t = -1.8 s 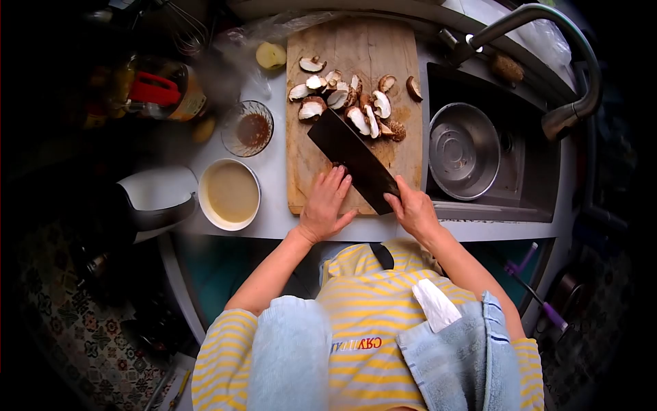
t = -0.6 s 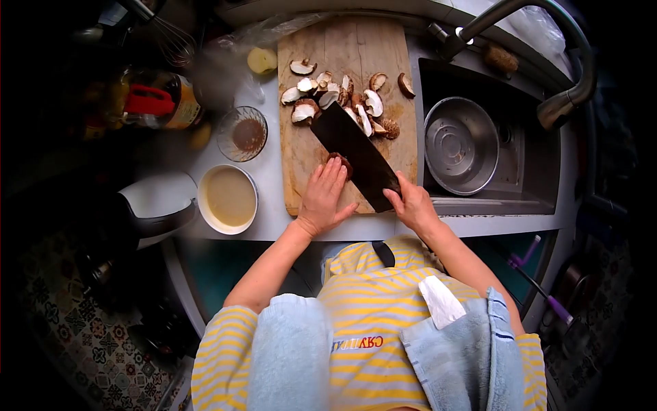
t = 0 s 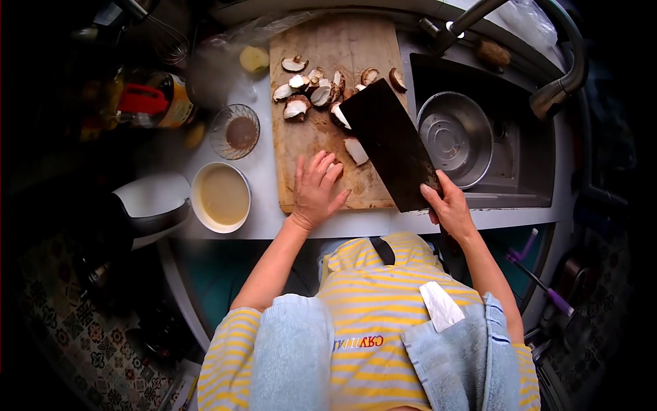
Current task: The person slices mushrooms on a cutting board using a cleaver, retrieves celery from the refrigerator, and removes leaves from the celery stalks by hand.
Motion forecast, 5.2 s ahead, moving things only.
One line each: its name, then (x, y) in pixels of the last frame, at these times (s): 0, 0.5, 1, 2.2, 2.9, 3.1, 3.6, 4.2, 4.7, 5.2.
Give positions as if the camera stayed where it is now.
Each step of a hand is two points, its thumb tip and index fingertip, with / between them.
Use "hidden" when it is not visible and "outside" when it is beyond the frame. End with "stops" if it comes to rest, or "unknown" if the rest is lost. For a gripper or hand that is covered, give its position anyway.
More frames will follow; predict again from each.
dark cleaver: (392, 146) (414, 166) (408, 158) (438, 114) (382, 79) (369, 50) (347, 36) (390, 132) hidden hidden
pile of mushroom slices: (326, 94) (326, 94) (326, 94) (334, 99) (347, 97) (334, 96) (337, 102) (337, 102) hidden hidden
brown mushroom cap: (335, 167) (359, 153) (359, 153) (360, 141) hidden hidden hidden hidden hidden hidden
left hand: (345, 190)/(340, 165) (360, 189)/(357, 151) (360, 188)/(359, 153) (369, 147)/(348, 112) (318, 75)/(313, 66) (266, 78)/(272, 68) (285, 250)/(281, 257) (322, 360)/(321, 359) (337, 406)/(335, 404) outside/(365, 410)
right hand: (423, 187)/(426, 189) (442, 204)/(444, 202) (438, 194)/(438, 188) (458, 165)/(458, 149) (426, 128)/(419, 108) (431, 106)/(418, 81) (394, 68)/(377, 52) (393, 181)/(380, 173) (326, 338)/(326, 332) (281, 357)/(280, 353)

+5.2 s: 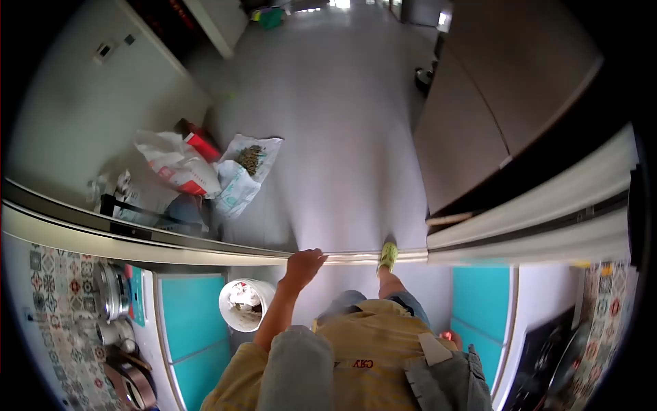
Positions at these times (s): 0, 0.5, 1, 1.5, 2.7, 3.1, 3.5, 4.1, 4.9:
refrigerator door: (529, 67) (529, 67) (529, 67) (533, 57) (503, 46) (573, 156) (570, 110) stops
clear plastic bag of celery: hidden hidden hidden hidden (567, 84) (567, 84) (567, 84) (571, 103) (571, 101)
left hand: (327, 258)/(317, 260) (338, 180)/(330, 176) (354, 66)/(352, 63) (332, 50)/(329, 49) (428, 38)/(433, 40) (505, 30)/(511, 28) (549, 63)/(555, 66) (579, 86)/(584, 86) (571, 84)/(577, 85)
right hand: (443, 331)/(442, 336) (431, 125)/(433, 123) (440, 29)/(438, 25) (442, 29)/(446, 31) (326, 145)/(336, 151) (306, 247)/(306, 253) (313, 267)/(309, 272) (442, 119)/(442, 123) (583, 108)/(589, 114)

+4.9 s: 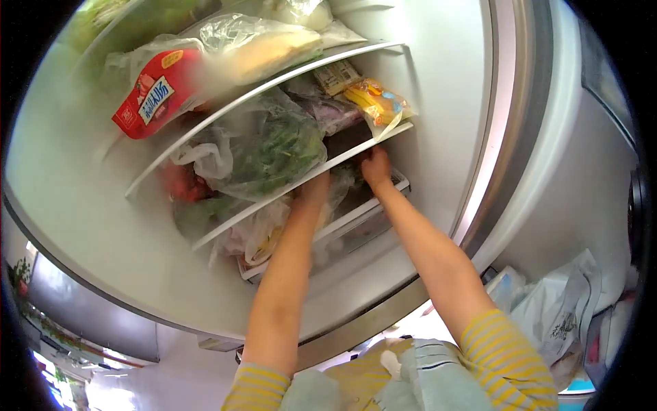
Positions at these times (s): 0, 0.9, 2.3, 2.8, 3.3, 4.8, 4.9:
clear plastic bag of celery: (347, 177) (354, 205) (373, 262) (385, 277) (386, 284) (376, 283) (370, 284)
left hand: (328, 170)/(320, 157) (363, 255)/(365, 249) (309, 313)/(306, 302) (329, 328)/(348, 319) (346, 298)/(350, 296) (298, 306)/(303, 296) (313, 310)/(316, 297)
right hand: (360, 155)/(363, 145) (383, 215)/(389, 202) (414, 286)/(424, 254) (419, 309)/(431, 279) (417, 322)/(431, 290) (408, 285)/(409, 266) (405, 287)/(405, 267)

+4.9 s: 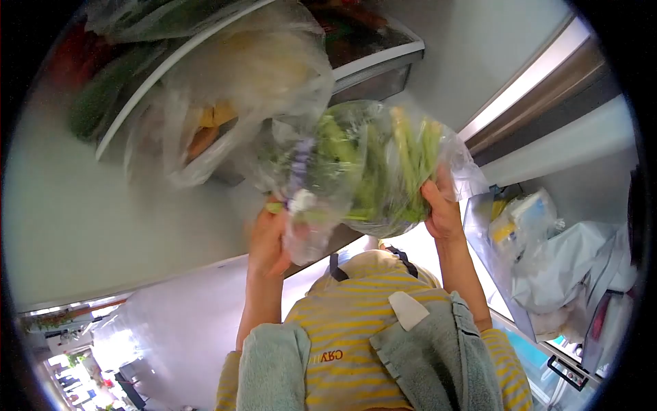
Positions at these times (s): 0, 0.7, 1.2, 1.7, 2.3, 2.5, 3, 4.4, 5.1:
clear plastic bag of celery: (370, 172) (377, 179) (359, 189) (359, 178) (354, 182) (337, 191) (327, 206) (330, 206) (341, 201)
leafy celery stalks: hidden hidden hidden hidden (283, 172) (282, 188) (288, 179) (312, 157) (365, 157)
left hand: (289, 210)/(291, 189) (262, 210)/(274, 199) (276, 191)/(284, 191) (292, 190)/(308, 173) (325, 187)/(318, 170) (309, 189)/(309, 177) (312, 200)/(311, 184) (337, 181)/(338, 159) (295, 213)/(292, 193)
right hand: (424, 183)/(417, 152) (426, 171)/(420, 156) (418, 164)/(413, 147) (400, 140)/(399, 127) (345, 205)/(328, 177) (356, 200)/(342, 167) (311, 208)/(304, 169) (311, 168)/(315, 142) (366, 89)/(350, 84)

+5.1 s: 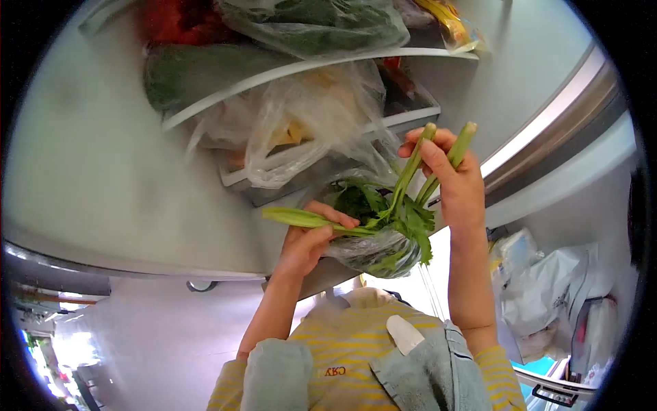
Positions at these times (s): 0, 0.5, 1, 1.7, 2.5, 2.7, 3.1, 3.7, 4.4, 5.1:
clear plastic bag of celery: (375, 228) (398, 216) (387, 223) (387, 225) (388, 227) (412, 211) (406, 214) (414, 222) (455, 322) (450, 346)
leafy celery stalks: (416, 190) (429, 139) (414, 89) (498, 258) (434, 259) (448, 255) (457, 241) (452, 266) (483, 334) (483, 355)
left hand: (333, 234)/(333, 217) (367, 210)/(365, 202) (389, 221)/(402, 210) (390, 218)/(391, 206) (421, 217)/(428, 212) (433, 219)/(439, 218) (403, 228)/(406, 229) (433, 245)/(432, 233) (386, 335)/(396, 321) (373, 376)/(378, 352)
right hand: (426, 144)/(411, 138) (438, 35)/(412, 34) unknown

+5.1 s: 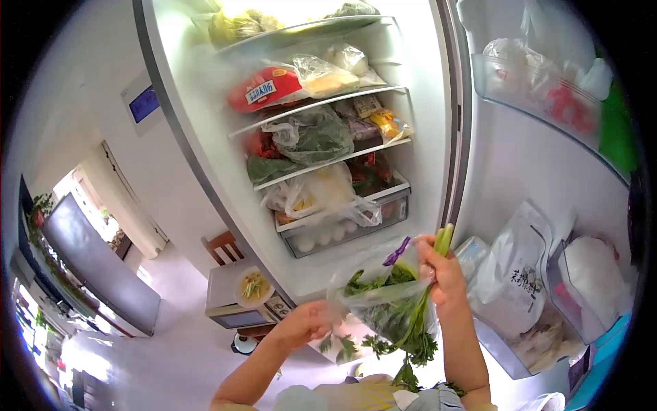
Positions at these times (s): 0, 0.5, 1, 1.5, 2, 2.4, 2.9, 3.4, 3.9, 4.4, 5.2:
refrigerator door: (539, 185) (539, 185) (539, 185) (539, 185) (539, 185) (539, 185) (539, 185) (539, 185) (539, 185) (539, 185) (568, 165)
clear plastic bag of celery: (385, 298) (387, 325) (385, 311) (363, 294) (369, 317) (388, 295) (385, 205) (356, 162) (374, 166) (384, 167) (378, 197)
leafy celery stalks: (423, 313) (421, 336) (434, 311) (419, 308) (421, 327) (474, 343) (396, 336) (386, 246) (393, 251) (431, 315) (473, 397)
left hand: (332, 318)/(341, 311) (401, 300)/(403, 296) (419, 290)/(424, 285) (360, 345)/(351, 290) (362, 284)/(357, 268) (364, 264)/(366, 252) (360, 190)/(354, 181) (356, 169)/(355, 153) (378, 181)/(372, 164) (377, 187)/(369, 174) (429, 394)/(439, 369)
right hand: (421, 244)/(418, 240) (394, 295)/(392, 292) (430, 247)/(429, 247) (403, 249)/(400, 248) (441, 289)/(434, 281) (528, 345)/(523, 336) (423, 282)/(408, 280) (409, 170)/(409, 166) (393, 191)/(402, 186) (512, 381)/(517, 373) (556, 352)/(559, 341)

